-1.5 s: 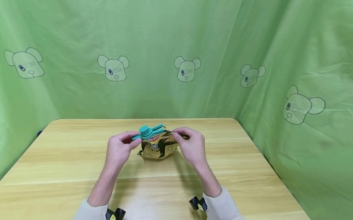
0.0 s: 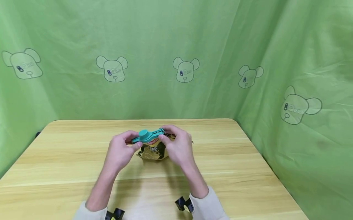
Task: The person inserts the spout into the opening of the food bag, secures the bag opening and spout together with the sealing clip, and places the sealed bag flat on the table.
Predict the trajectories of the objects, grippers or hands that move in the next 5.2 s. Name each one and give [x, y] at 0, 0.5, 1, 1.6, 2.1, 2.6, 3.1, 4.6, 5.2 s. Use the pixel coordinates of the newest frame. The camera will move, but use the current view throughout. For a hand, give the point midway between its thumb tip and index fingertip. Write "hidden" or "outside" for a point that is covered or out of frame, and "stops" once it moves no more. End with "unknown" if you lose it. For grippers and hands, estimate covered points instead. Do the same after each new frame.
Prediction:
left hand: [151, 139] [160, 139] [161, 138] [162, 139] [162, 139] [163, 140] [164, 141] [153, 143] [151, 142]
right hand: [168, 132] [168, 133] [167, 133] [167, 133] [167, 134] [168, 135] [170, 136] [174, 135] [186, 137]

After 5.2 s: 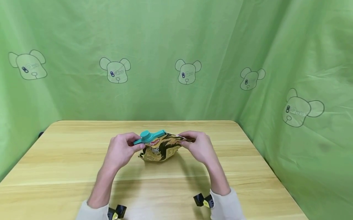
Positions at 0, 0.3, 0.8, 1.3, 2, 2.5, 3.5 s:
teal sealing clip with spout: [148, 137] [148, 136] [148, 137] [148, 136] [141, 128] [142, 128] [145, 135]
right hand: [188, 138] [191, 139] [189, 146] [187, 146] [186, 145] [185, 147] [184, 150]

